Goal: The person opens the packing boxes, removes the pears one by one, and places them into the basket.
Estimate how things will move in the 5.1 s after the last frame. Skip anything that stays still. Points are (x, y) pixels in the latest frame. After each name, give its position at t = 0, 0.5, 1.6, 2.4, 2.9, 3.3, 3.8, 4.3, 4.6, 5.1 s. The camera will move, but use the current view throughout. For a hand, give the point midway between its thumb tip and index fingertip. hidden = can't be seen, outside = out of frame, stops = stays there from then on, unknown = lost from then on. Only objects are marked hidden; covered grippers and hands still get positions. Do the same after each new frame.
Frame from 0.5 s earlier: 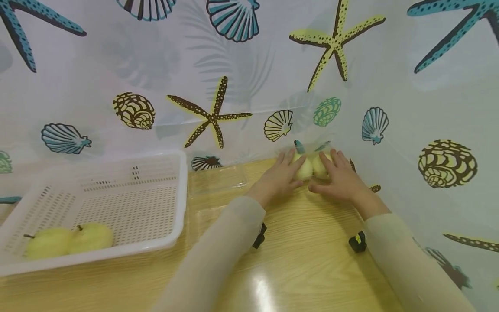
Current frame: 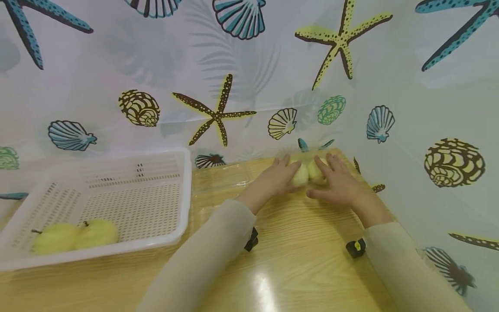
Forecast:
clear plastic clamshell box: (307, 169) (301, 175) (292, 185) (291, 193) stops
yellow pear: (299, 174) (292, 181) (284, 193) (281, 201) stops
yellow pear: (317, 171) (311, 176) (305, 188) (303, 197) stops
left hand: (298, 174) (292, 180) (286, 196) (285, 205) (293, 200) (292, 197) unknown
right hand: (310, 173) (306, 178) (300, 191) (298, 199) (296, 201) (293, 196) unknown

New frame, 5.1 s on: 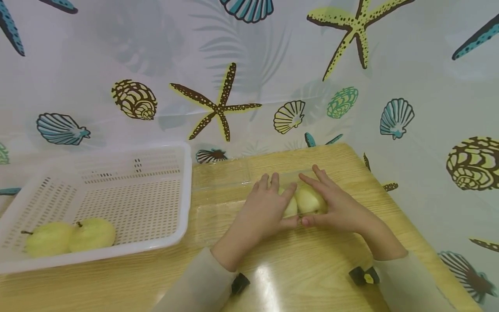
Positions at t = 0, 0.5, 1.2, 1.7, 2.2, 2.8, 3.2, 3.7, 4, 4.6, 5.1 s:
left hand: (299, 198) (298, 198) (297, 195) (295, 195) (293, 192) (292, 190) (292, 186) (289, 189) (292, 194) (292, 195) (281, 180)
right hand: (299, 196) (300, 193) (300, 190) (298, 192) (297, 193) (296, 194) (296, 194) (297, 195) (300, 195) (306, 188) (314, 176)

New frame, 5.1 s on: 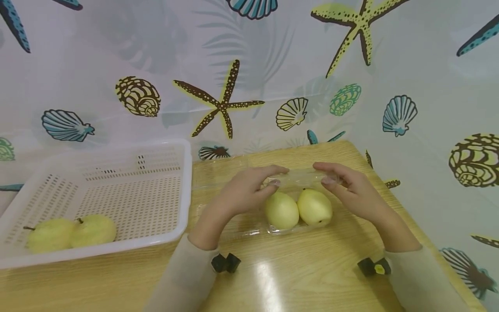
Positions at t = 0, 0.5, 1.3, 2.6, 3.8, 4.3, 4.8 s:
clear plastic clamshell box: (297, 200) (296, 198) (296, 193) (292, 191) stops
left hand: (284, 177) (278, 168) (267, 158) (261, 156) (292, 190) (297, 208) (298, 209)
right hand: (316, 173) (318, 168) (324, 162) (317, 168) (303, 188) (301, 197) unknown

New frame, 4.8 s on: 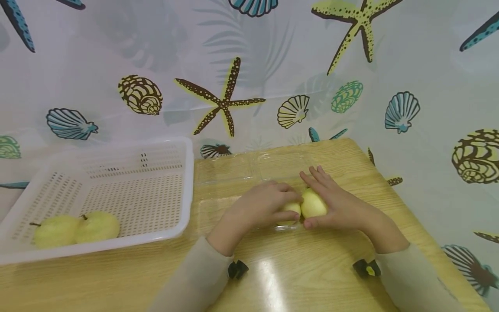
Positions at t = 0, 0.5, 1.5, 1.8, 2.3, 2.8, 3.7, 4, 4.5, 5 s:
yellow pear: (288, 210) (288, 209) (289, 203) (290, 199) (283, 196) (261, 197) (234, 193) (218, 194) (177, 197) (150, 197)
left hand: (300, 206) (300, 204) (302, 197) (303, 195) (297, 193) (275, 194) (250, 189) (235, 190) (195, 192) (170, 189)

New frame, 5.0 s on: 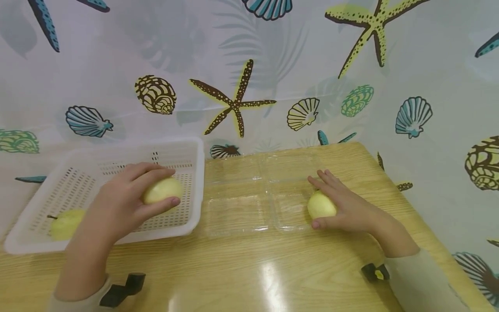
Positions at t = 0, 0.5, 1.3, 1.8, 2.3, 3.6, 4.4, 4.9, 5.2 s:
yellow pear: (163, 193) (150, 203) (147, 212) (149, 216) (150, 217) (146, 215) stops
left hand: (182, 187) (170, 194) (168, 210) (170, 213) (170, 212) (169, 196) (262, 207) (314, 211) (328, 210)

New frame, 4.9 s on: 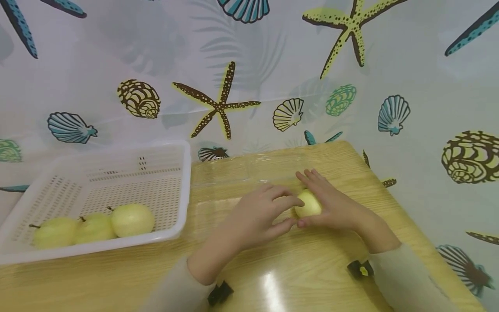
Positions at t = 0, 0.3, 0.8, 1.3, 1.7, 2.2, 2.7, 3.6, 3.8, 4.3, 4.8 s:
yellow pear: (308, 204) (308, 205) (308, 203) (310, 204) (307, 202) (297, 202) (289, 204) (289, 204) (288, 204) (287, 197) (285, 191)
left hand: (298, 209) (313, 209) (314, 207) (311, 205) (311, 208) (300, 199) (293, 204) (300, 207) (301, 206) (303, 201) (295, 192)

